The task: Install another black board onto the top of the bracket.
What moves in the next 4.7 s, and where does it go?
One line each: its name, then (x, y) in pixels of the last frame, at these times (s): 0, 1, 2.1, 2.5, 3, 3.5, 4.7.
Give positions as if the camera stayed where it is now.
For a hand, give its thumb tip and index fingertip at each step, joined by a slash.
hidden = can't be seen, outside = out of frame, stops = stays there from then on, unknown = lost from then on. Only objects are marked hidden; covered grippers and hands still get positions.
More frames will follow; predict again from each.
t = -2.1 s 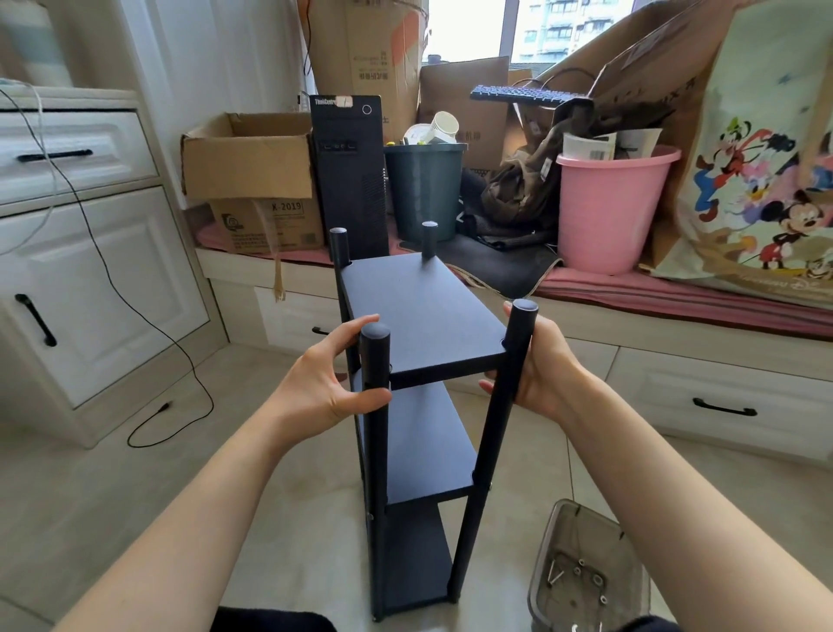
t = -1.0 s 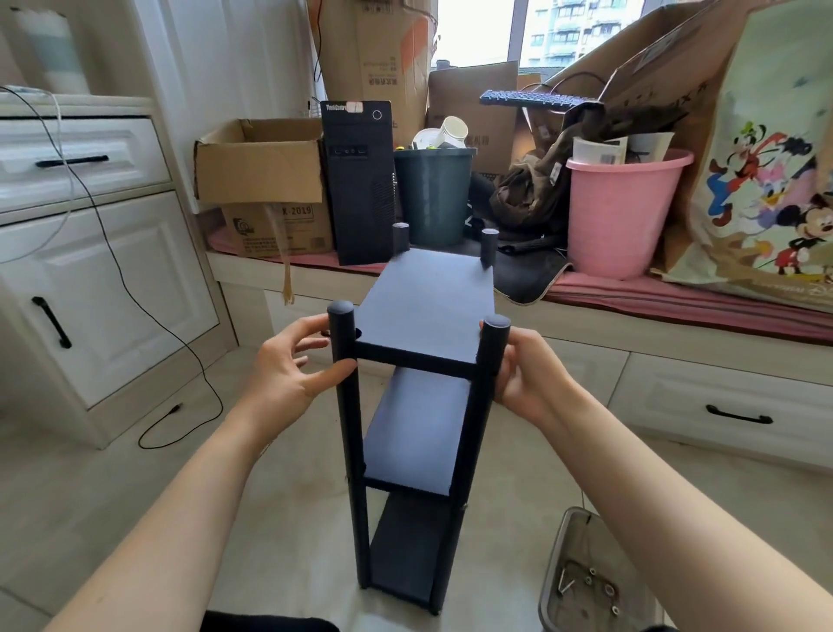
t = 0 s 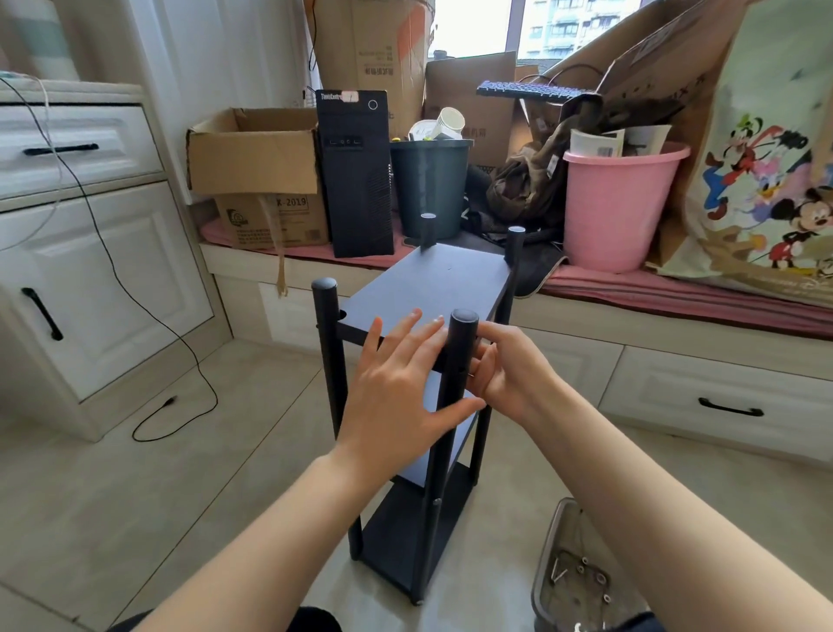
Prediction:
black three-tier shelf rack: (423, 391) (429, 388) (428, 395) (427, 395) (424, 394) (421, 397) (448, 399)
left hand: (480, 397)/(445, 328) (459, 392)/(437, 330) (402, 329)/(407, 321) (401, 332)/(408, 322) (404, 327)/(409, 319) (401, 327)/(404, 313) (450, 330)/(450, 307)
right hand: (456, 323)/(441, 332) (458, 324)/(443, 328) (474, 326)/(465, 329) (472, 329)/(464, 327) (466, 327)/(458, 329) (472, 316)/(465, 312) (557, 344)/(538, 342)

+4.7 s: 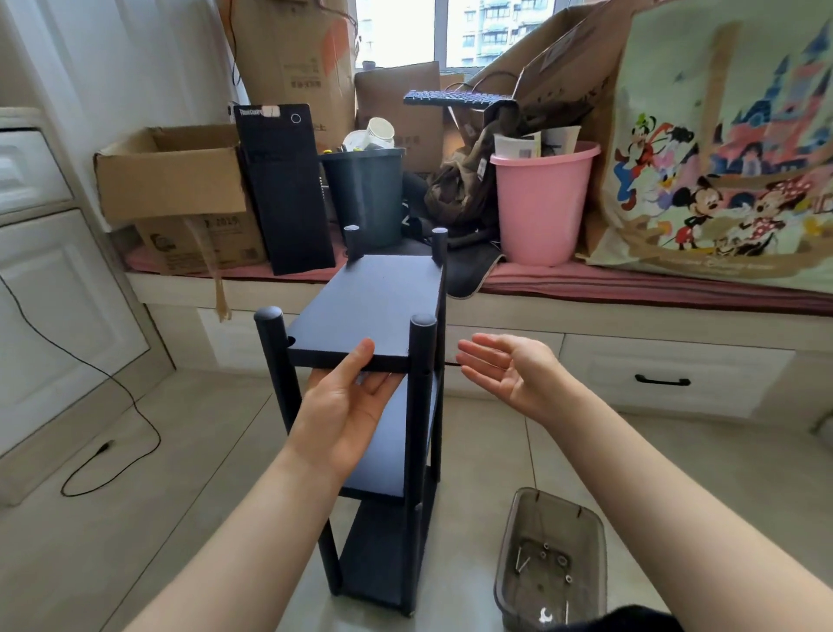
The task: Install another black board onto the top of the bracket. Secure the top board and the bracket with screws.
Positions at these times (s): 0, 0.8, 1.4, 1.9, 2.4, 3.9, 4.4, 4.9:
black three-tier shelf rack: (377, 410) (433, 414) (439, 414) (438, 408) (450, 401) (412, 416) stops
translucent gray plastic bin: (551, 560) (556, 565) (501, 575) stops
long silver screw: hidden hidden hidden hidden hidden (497, 388) (487, 368) (497, 361)
left hand: (370, 341)/(374, 318) (426, 338)/(435, 329) (429, 340)/(426, 346) (429, 340)/(420, 338) (436, 344)/(426, 347) (444, 345)/(450, 343) (441, 342)/(448, 336) (441, 335)/(444, 322)
right hand: (485, 342)/(468, 342) (536, 552)/(534, 553) (475, 605)/(468, 576) (492, 587)/(490, 575) (480, 588)/(476, 570) (512, 399)/(502, 394) (502, 375)/(489, 369) (519, 373)/(505, 367)

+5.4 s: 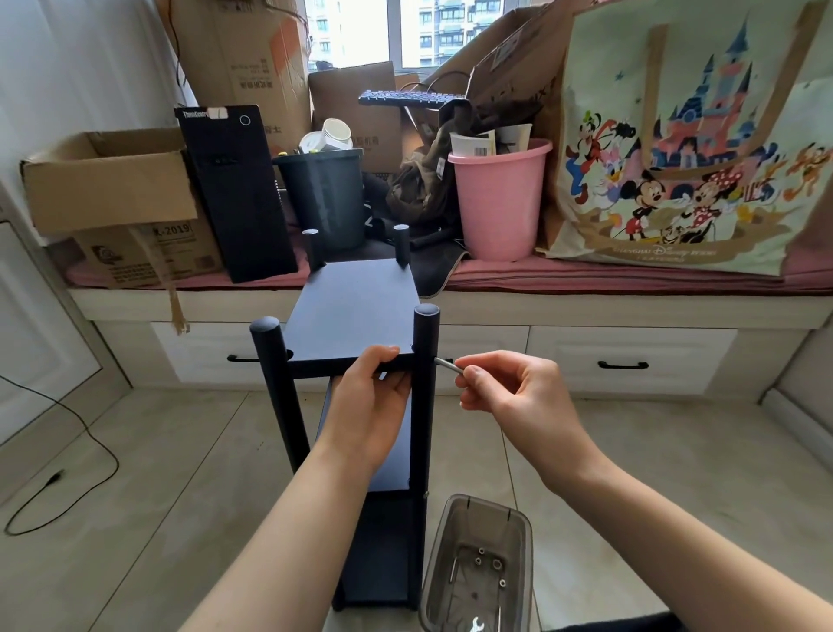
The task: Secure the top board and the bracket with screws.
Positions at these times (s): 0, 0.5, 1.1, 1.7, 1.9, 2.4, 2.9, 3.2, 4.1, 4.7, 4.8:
black three-tier shelf rack: (371, 420) (368, 421) (368, 424) (369, 425) (367, 425) (367, 423) (365, 424) (361, 424) (315, 427) (301, 431) (300, 431)
long silver screw: (449, 366) (443, 366) (435, 363) (435, 362) (433, 362) (434, 361) (432, 361) (408, 369) (331, 395) (324, 396) (324, 396)
left hand: (401, 348)/(404, 346) (398, 345)/(401, 338) (396, 348)/(402, 337) (397, 346)/(401, 338) (396, 347)/(402, 339) (397, 347)/(405, 343) (396, 348)/(401, 340) (392, 349)/(404, 340) (292, 370)/(307, 374) (327, 408)/(295, 325) (335, 405)/(315, 327)
right hand: (470, 372)/(457, 368) (462, 373)/(450, 370) (444, 366)/(437, 363) (444, 365)/(438, 363) (441, 365)/(435, 364) (435, 362)/(440, 368) (434, 360)/(440, 360) (425, 366)/(426, 315) (324, 396)/(325, 343) stops

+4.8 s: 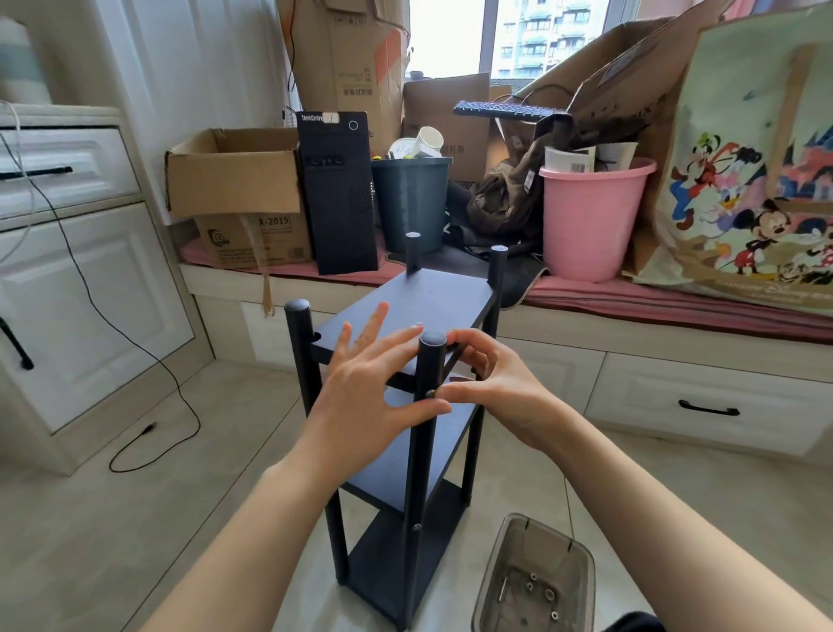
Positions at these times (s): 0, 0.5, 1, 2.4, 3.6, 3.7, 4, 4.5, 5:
black three-tier shelf rack: (410, 424) (409, 422) (406, 420) (386, 419) (317, 391) (323, 401) (344, 417) (364, 426) (415, 443)
left hand: (452, 404)/(432, 327) (444, 392)/(443, 346) (444, 393)/(437, 342) (416, 377)/(417, 347) (313, 326)/(304, 305) (315, 335)/(305, 319) (325, 360)/(313, 345) (316, 378)/(313, 381) (349, 411)/(344, 419)
right hand: (433, 393)/(434, 346) (458, 346)/(464, 326) (427, 325)/(426, 329) (416, 310)/(406, 321) (294, 296)/(303, 299) (288, 304)/(299, 310) (293, 332)/(302, 339) (387, 362)/(382, 370) (523, 487)/(515, 496)

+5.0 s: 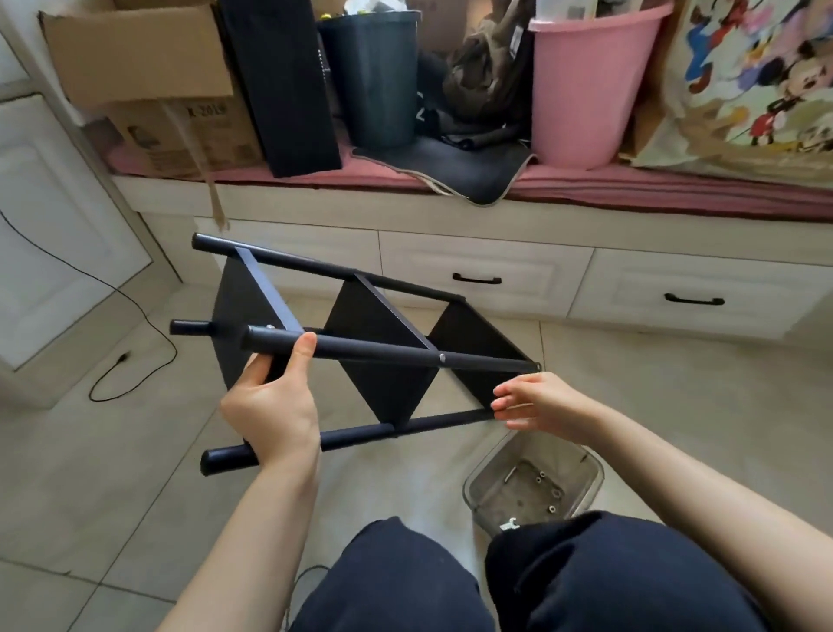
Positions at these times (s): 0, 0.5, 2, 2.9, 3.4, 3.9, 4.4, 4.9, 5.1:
black three-tier shelf rack: (380, 354) (407, 354) (418, 350) (343, 362) (336, 357) (322, 353) (301, 391) (294, 413) (293, 419)
small silver nut: hidden hidden hidden hidden hidden (373, 341) (325, 387) hidden hidden
left hand: (301, 325)/(295, 334) (347, 361)/(325, 360) (342, 366)/(327, 365) (286, 371)/(272, 375) (264, 388)/(250, 381) (244, 361)/(231, 352) (185, 447)/(184, 439) (185, 514)/(188, 505) (189, 528)/(190, 519)
right hand: (502, 390)/(494, 398) (532, 472)/(531, 480) (533, 471)/(526, 467) (400, 382)/(402, 392) (365, 349)/(368, 353) (359, 341)/(360, 342) (311, 390)/(315, 391) (285, 432)/(297, 431) (286, 445)/(302, 444)

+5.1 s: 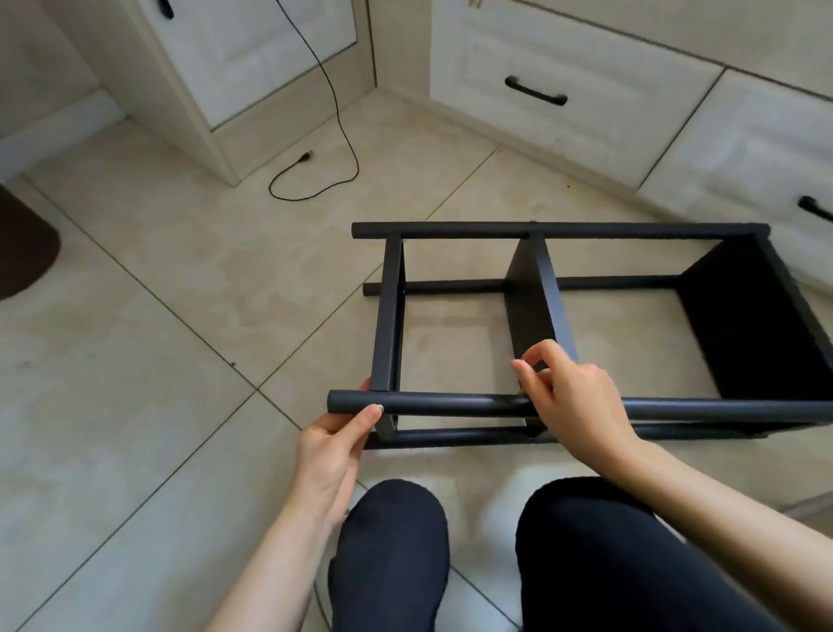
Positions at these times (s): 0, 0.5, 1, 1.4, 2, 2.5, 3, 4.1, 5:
black three-tier shelf rack: (540, 332) (523, 327) (515, 319) (528, 328) (535, 331) (535, 332) (528, 323) (509, 301) (515, 310)
left hand: (373, 410)/(376, 401) (372, 417)/(364, 394) (371, 418)/(370, 376) (389, 261)/(373, 257) (387, 249)/(390, 260) (387, 249)/(388, 257) (395, 281)/(394, 270) (382, 432)/(394, 345) (381, 433)/(388, 357)
right hand: (515, 363)/(532, 369) (488, 314)/(494, 334) (446, 263)/(456, 285) (437, 204)/(446, 220) (440, 214)/(442, 216) (437, 208)/(442, 215) (442, 224)/(438, 234) (405, 388)/(395, 381) (377, 403)/(380, 401)

